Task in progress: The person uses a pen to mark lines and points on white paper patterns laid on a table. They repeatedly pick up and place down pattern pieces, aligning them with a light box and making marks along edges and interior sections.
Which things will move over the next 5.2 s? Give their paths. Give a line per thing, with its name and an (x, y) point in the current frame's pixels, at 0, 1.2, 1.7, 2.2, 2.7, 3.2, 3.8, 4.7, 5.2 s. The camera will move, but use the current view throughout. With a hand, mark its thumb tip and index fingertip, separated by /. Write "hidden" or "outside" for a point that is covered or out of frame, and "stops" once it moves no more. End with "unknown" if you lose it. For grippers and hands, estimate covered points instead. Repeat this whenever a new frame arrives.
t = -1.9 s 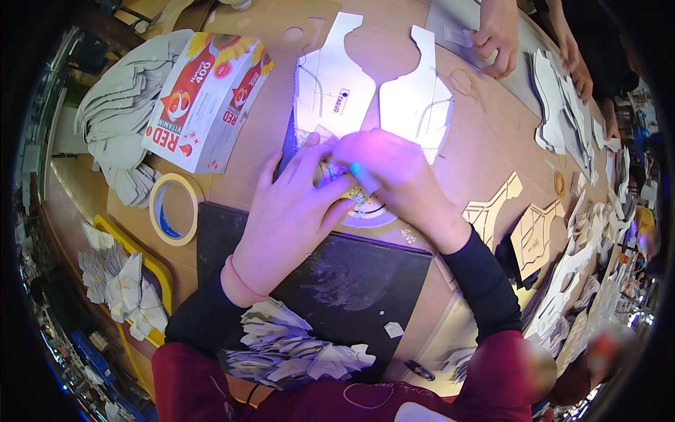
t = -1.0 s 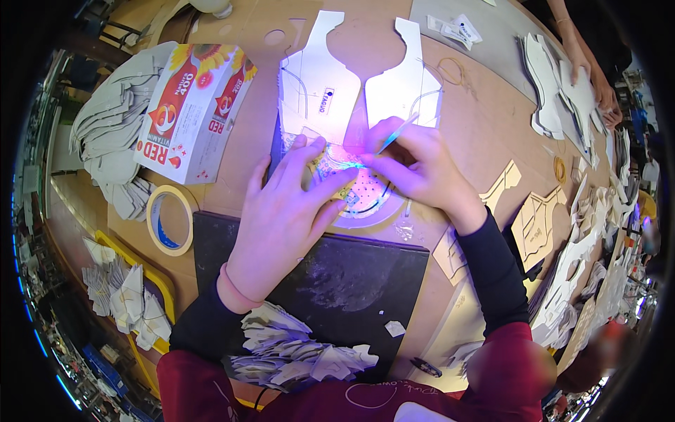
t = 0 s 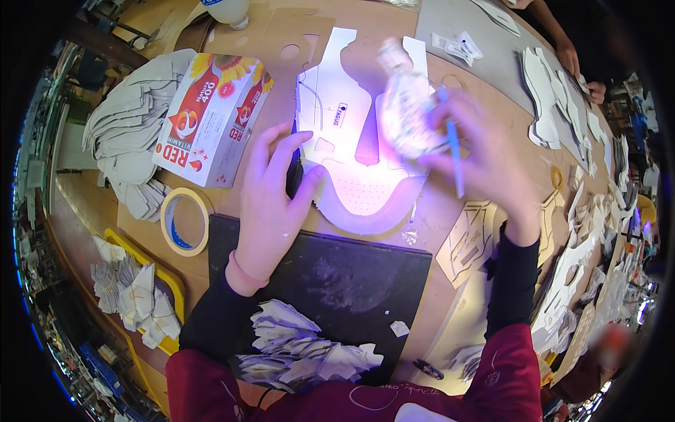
blue marking pen: (454, 146) (475, 254) (472, 250) (531, 256) (523, 138) (489, 205) (412, 131) (416, 107) (386, 129)
curved perforated toe template: (406, 114) (437, 315) stops
tan side template with rectangular window: (469, 238) (486, 243) (473, 243) (530, 231) (463, 125) (346, 86) (344, 103) (319, 85) (333, 102)
left hand: (312, 170)/(303, 137) (309, 155)/(308, 132) (314, 167)/(314, 137) (304, 141)/(305, 121) (313, 106)/(319, 95) (318, 117)/(321, 96) (347, 161)/(332, 109) (300, 111)/(296, 89) (337, 151)/(324, 108)
right hand: (426, 164)/(439, 129) (458, 238)/(482, 233) (457, 242)/(483, 232) (506, 224)/(526, 242) (479, 116)/(509, 132) (470, 201)/(484, 198) (384, 145)/(395, 128) (376, 107)/(384, 98) (358, 135)/(375, 115)

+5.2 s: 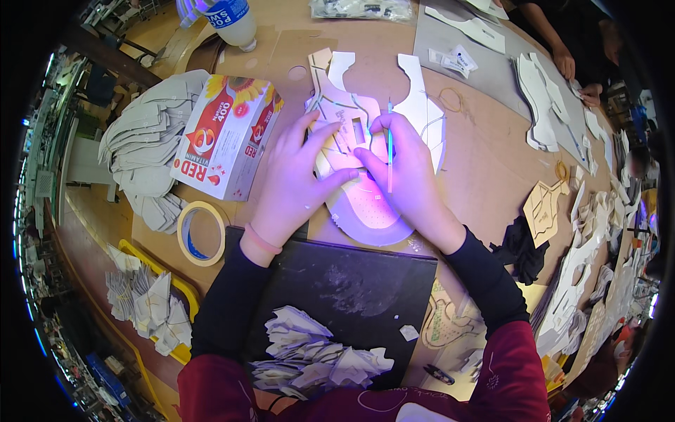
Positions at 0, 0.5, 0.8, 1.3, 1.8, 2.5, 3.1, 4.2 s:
right hand: (364, 152)/(379, 132) (378, 141)/(384, 126) (375, 146)/(378, 128) (375, 149)/(377, 132) (379, 148)/(382, 134) (377, 146)/(380, 128) (374, 147)/(380, 131) (366, 148)/(374, 133)

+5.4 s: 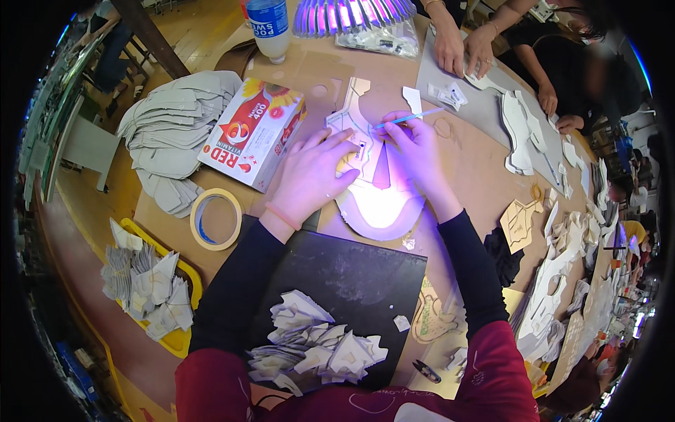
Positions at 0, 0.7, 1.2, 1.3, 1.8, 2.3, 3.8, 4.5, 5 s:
blue marking pen: (406, 118) (392, 146) (391, 147) (391, 147) (391, 148) (391, 147) (381, 119) (397, 128) (379, 141)
right hand: (388, 123)/(382, 119) (385, 142)/(384, 132) (382, 148)/(383, 139) (381, 148)/(383, 139) (382, 149)/(385, 143) (381, 147)/(384, 139) (374, 130)/(372, 124) (381, 140)/(379, 133) (371, 153)/(370, 146)

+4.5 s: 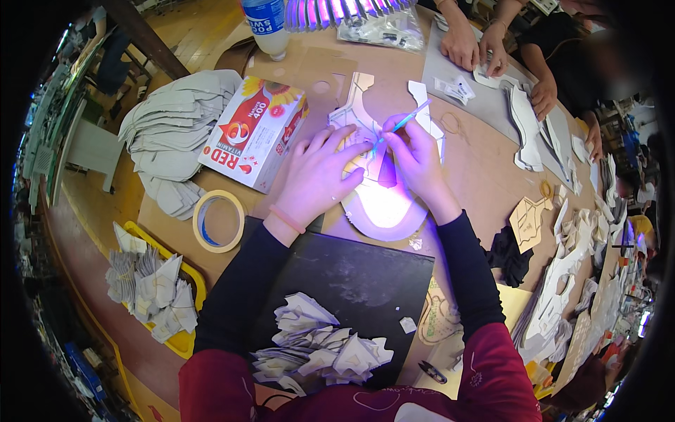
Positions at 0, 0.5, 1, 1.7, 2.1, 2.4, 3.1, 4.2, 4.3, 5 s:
blue marking pen: (402, 123) (383, 137) (377, 147) (374, 149) (394, 135) (515, 136) (513, 265) (454, 162) (449, 162) (441, 155)
tan side template with green markings: (527, 222) (527, 222) (527, 222) (527, 222) (527, 222) (527, 222) (537, 211) (433, 122) (429, 129) (415, 143)
left hand: (357, 173)/(365, 146) (356, 173)/(362, 145) (357, 171)/(359, 148) (356, 172)/(359, 148) (356, 173)/(361, 146) (356, 172)/(365, 144) (369, 184)/(374, 156) (387, 161)/(385, 134) (390, 164)/(389, 135) (388, 184)/(394, 155)
right hand: (386, 136)/(383, 129) (376, 150)/(374, 143) (368, 163)/(367, 159) (368, 165)/(366, 160) (381, 147)/(375, 142) (492, 130)/(478, 124) (524, 238)/(532, 230) (443, 146)/(451, 127) (437, 149)/(445, 129) (426, 155)/(435, 126)

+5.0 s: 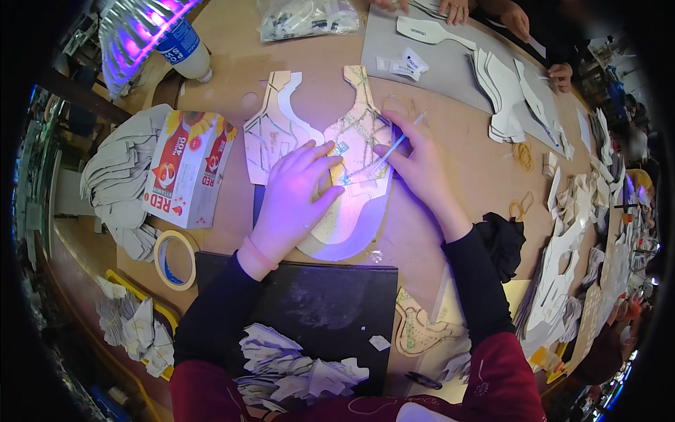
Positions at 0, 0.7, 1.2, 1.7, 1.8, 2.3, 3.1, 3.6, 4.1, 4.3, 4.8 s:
blue marking pen: (397, 145) (399, 143) (398, 143) (397, 146) (400, 144) (401, 143) (401, 142) (399, 141) (418, 88) (415, 114) (413, 138)
left hand: (337, 191)/(338, 157) (341, 188)/(331, 139) (342, 189)/(334, 148) (341, 190)/(335, 155) (342, 190)/(336, 154) (341, 191)/(336, 158) (333, 177)/(336, 158) (344, 183)/(333, 161) (345, 185)/(339, 152) (345, 184)/(339, 150) unknown
right hand: (379, 147)/(385, 113) (386, 140)/(386, 114) (390, 140)/(384, 119) (390, 140)/(386, 126) (390, 139)/(387, 125) (390, 142)/(390, 132) (390, 142)/(391, 133) (387, 140)/(387, 130) (403, 76)/(383, 74) (392, 104)/(388, 98) (385, 130)/(389, 119)

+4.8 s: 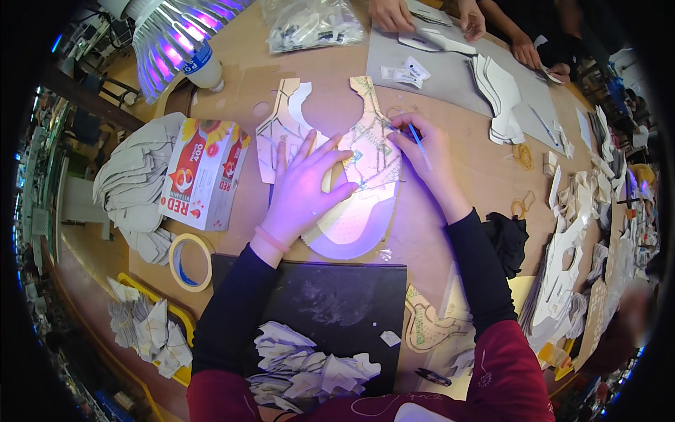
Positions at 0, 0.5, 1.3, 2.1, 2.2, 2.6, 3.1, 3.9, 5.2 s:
blue marking pen: (418, 142) (423, 138) (380, 112) (366, 130) (379, 128) (366, 145) (362, 154) (361, 155) (383, 140)
tan side template with rectangular window: (283, 131) (283, 131) (283, 131) (283, 131) (283, 131) (283, 131) (283, 131) (283, 131) (299, 122)
tan side template with green markings: (371, 142) (373, 142) (370, 154) (370, 151) (370, 150) (369, 142) (371, 134) (371, 134) (358, 141)
right hand: (392, 136)/(394, 125) (399, 127)/(401, 119) (365, 126)/(364, 120) (358, 149)/(355, 145) (364, 149)/(361, 146) (358, 162)/(355, 156) (358, 175)/(357, 173) (358, 174)/(356, 173) (369, 157)/(386, 134)

